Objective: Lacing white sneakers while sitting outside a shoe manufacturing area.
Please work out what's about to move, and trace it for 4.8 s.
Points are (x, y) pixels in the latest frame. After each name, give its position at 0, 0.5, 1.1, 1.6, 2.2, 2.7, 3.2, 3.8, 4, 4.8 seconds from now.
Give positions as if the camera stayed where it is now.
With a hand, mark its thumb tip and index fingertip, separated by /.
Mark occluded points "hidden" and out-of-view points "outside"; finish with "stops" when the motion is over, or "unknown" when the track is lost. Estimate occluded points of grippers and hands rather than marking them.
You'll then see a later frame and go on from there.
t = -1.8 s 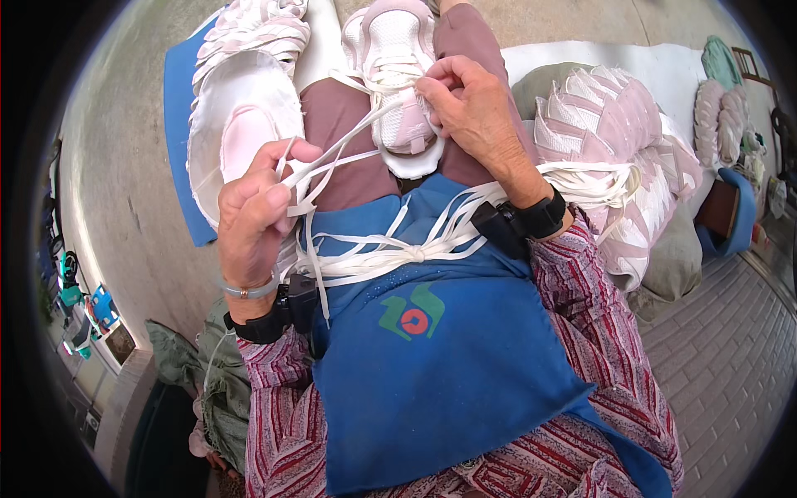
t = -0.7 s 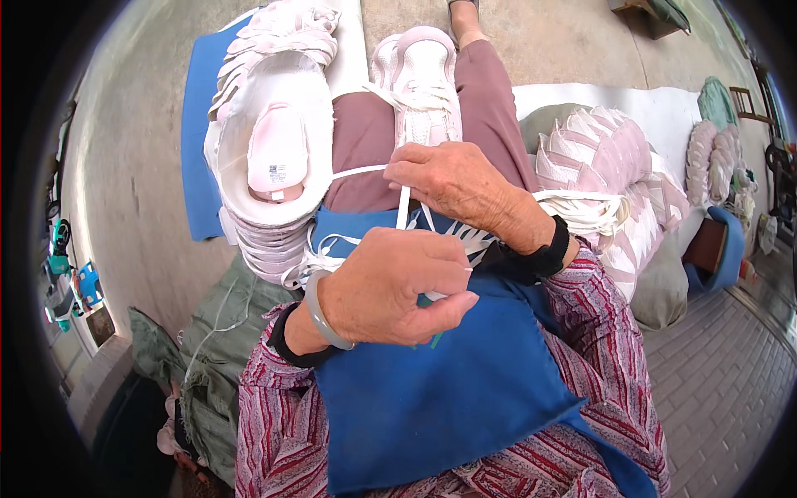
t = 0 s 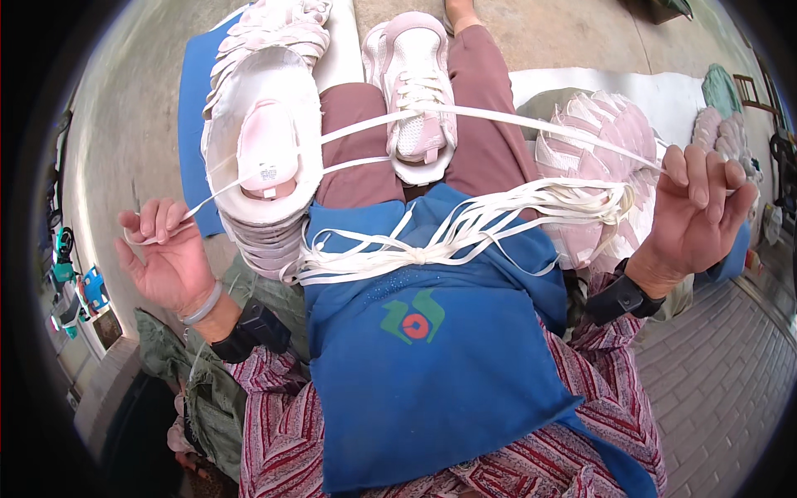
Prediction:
white and pink sneaker upper: (420, 97) (420, 97) (418, 98) (417, 96) (420, 93) (420, 91) (419, 90) (420, 89) (416, 88) (420, 70)
white flat shoelace: (420, 107) (425, 110) (418, 109) (418, 104) (415, 93) (413, 93) (414, 85) (419, 85) (416, 86) (397, 110)
left hand: (116, 230)/(128, 214) (396, 103)/(388, 92) (383, 98)/(382, 110) (404, 116)/(380, 108) (394, 112)/(372, 102) (360, 108)/(349, 112) (395, 94)/(390, 87) (407, 91)/(406, 86) (395, 95)/(390, 91) (352, 120)/(364, 109)
right hand: (752, 191)/(742, 177) (747, 179)/(722, 157) (570, 84)/(532, 97) (440, 131)/(452, 110) (450, 114)/(450, 89) (443, 114)/(447, 87) (435, 92)/(440, 83) (433, 85)/(440, 75) (438, 89)/(443, 82) (421, 123)/(395, 111)

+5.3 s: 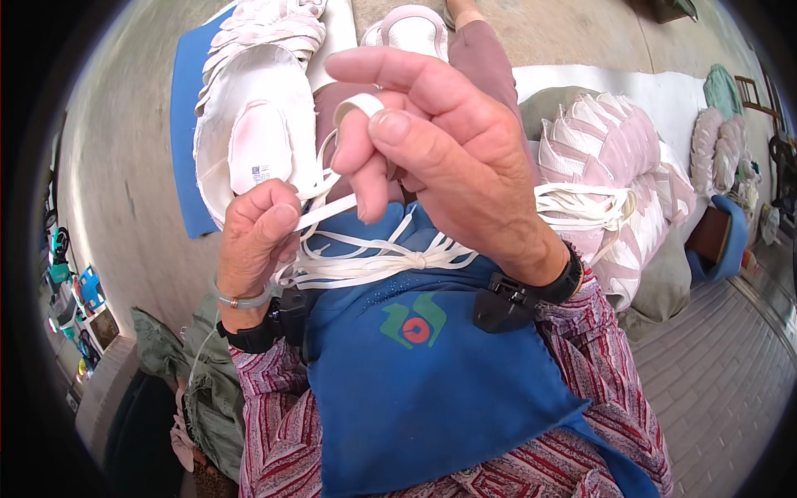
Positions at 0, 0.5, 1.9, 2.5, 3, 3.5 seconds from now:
white and pink sneaker upper: (412, 35) (412, 35) (424, 89) stops
white flat shoelace: (330, 181) (363, 120) (399, 94) (402, 85) stops
left hand: (277, 217)/(298, 215) (352, 160)/(367, 139) (401, 114)/(393, 118) (391, 107)/(383, 112) (390, 105)/(381, 107) (389, 104)/(381, 103)
right hand: (391, 120)/(338, 86) (396, 160)/(382, 143) (444, 148)/(426, 145) (429, 126)/(413, 150) (415, 132)/(409, 172) (414, 133)/(406, 176)

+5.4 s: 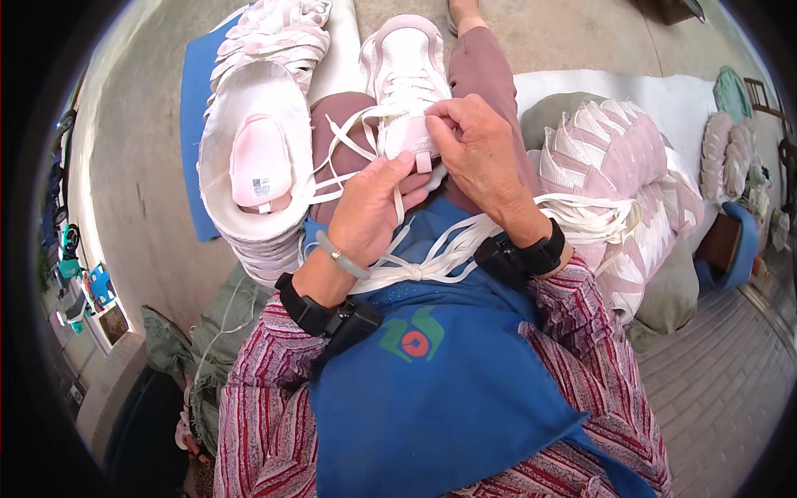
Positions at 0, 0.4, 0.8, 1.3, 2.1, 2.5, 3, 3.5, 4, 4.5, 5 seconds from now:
white flat shoelace: (380, 115) (377, 114) (384, 116) (396, 111) (408, 109) (410, 111) (393, 99) (399, 108) (410, 108) (417, 103) (413, 108)
left hand: (403, 155)/(419, 154) (389, 110)/(420, 107) (400, 110)/(423, 109) (401, 178)/(423, 186) (202, 189)/(213, 176) (385, 124)/(375, 118) (390, 128)/(382, 131) (394, 128)/(381, 128) (384, 118)/(376, 104) (392, 118)/(389, 109) (377, 122)/(371, 113)
right hand: (435, 125)/(435, 116) (430, 116)/(432, 107) (428, 113)/(430, 109) (509, 61)/(495, 66) (684, 109)/(683, 122) (433, 108)/(433, 100) (409, 115)/(417, 111) (418, 125)/(427, 120) (448, 119)/(445, 99) (500, 102)/(495, 94) (462, 117)/(459, 99)

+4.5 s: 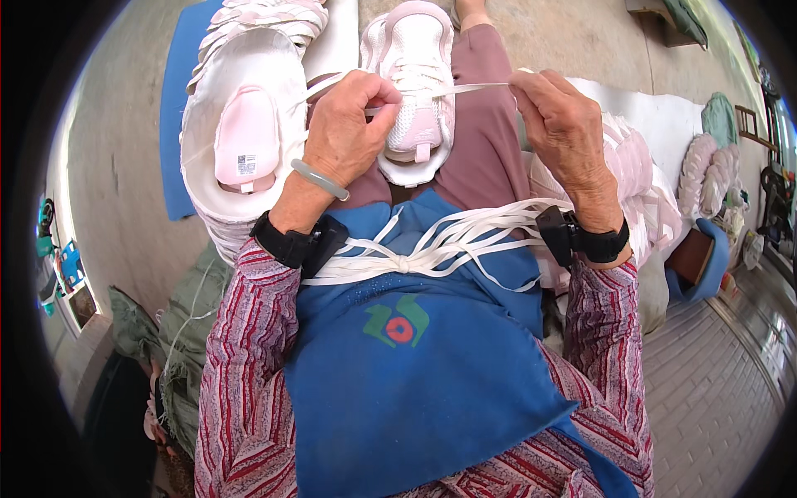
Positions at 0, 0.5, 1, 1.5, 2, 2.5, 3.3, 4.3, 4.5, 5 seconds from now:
left hand: (394, 105)/(393, 95) (380, 107)/(374, 97) (395, 101)/(398, 89) (392, 109)/(408, 100) (386, 110)/(401, 98) (391, 120)/(406, 107) (199, 129)/(224, 105) (363, 146)/(365, 155) (358, 142)/(361, 154) (361, 139)/(366, 148)
right hand: (508, 103)/(505, 94) (467, 112)/(466, 94) (450, 104)/(458, 111) (456, 113)/(455, 105) (466, 121)/(461, 111) (483, 108)/(479, 101) (486, 139)/(477, 133) (465, 113)/(467, 108) (465, 113)/(466, 109) (461, 108)/(463, 102)

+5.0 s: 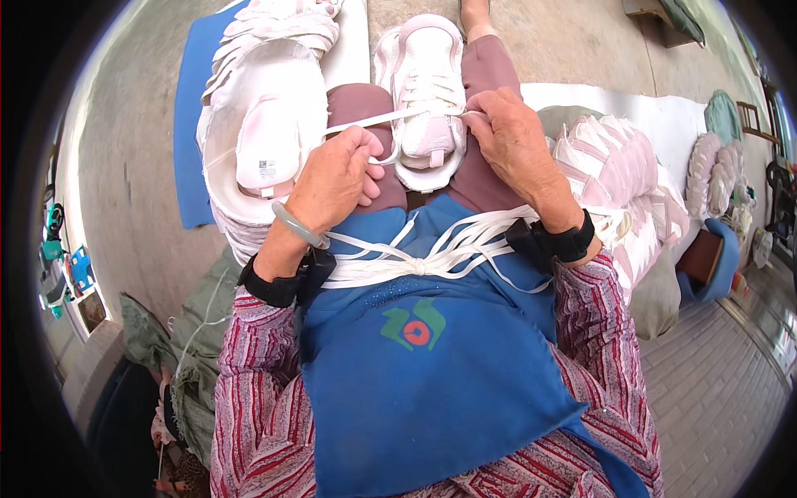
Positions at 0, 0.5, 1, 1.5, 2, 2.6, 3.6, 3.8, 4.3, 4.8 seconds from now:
white and pink sneaker upper: (428, 102) (430, 102) (430, 98) (427, 97) (422, 100) (424, 96) (425, 96) (424, 96) (429, 84) (427, 85)
white flat shoelace: (425, 108) (428, 110) (428, 107) (427, 106) (421, 106) (422, 103) (421, 98) (420, 98) (439, 93) (433, 92)
left hand: (376, 146)/(381, 155) (379, 132)/(376, 135) (380, 123)/(381, 123) (381, 118)/(388, 122) (387, 117)/(386, 121) (385, 112)/(383, 113) (391, 111)/(388, 115) (389, 105)/(385, 114) (413, 113)/(409, 115) (407, 108)/(402, 106)
right hand: (471, 115)/(473, 109) (459, 137)/(476, 114) (472, 131)/(479, 121) (472, 134)/(467, 114) (460, 126)/(459, 120) (421, 136)/(425, 125) (417, 125)/(421, 113) (416, 124)/(419, 112) (426, 129)/(423, 116) (433, 119)/(439, 121)

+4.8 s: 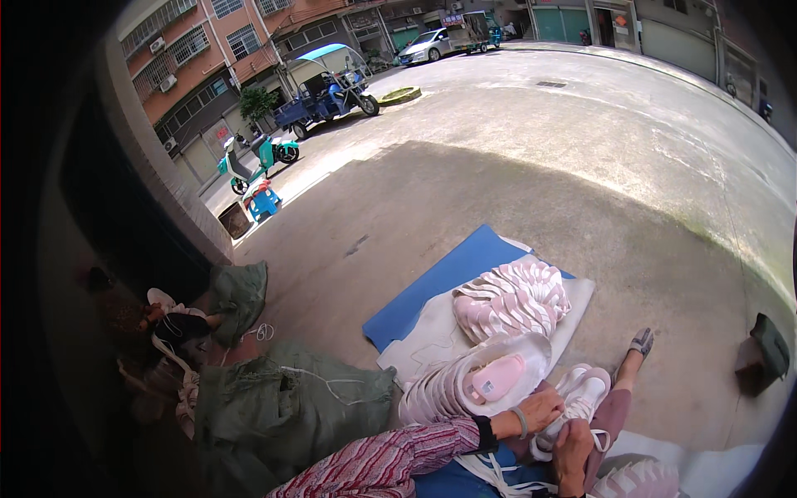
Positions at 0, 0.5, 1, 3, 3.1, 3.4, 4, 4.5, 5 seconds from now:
white flat shoelace: (578, 411) (576, 418) (568, 423) stops
left hand: (560, 411)/(557, 408) (565, 427)/(555, 447) (570, 444)/(566, 457) (504, 433)/(495, 444) (496, 426)/(488, 438) (505, 419)/(504, 420) (553, 402)/(551, 400) (557, 398)/(546, 396) (505, 400)/(489, 409)
right hand: (568, 425)/(569, 428) (545, 463)/(543, 465) (540, 473)/(538, 473) (579, 457)/(575, 460) (584, 453)/(583, 451) (585, 434)/(591, 425) (589, 433)/(593, 433) (593, 452)/(594, 456) (595, 457)/(588, 459)

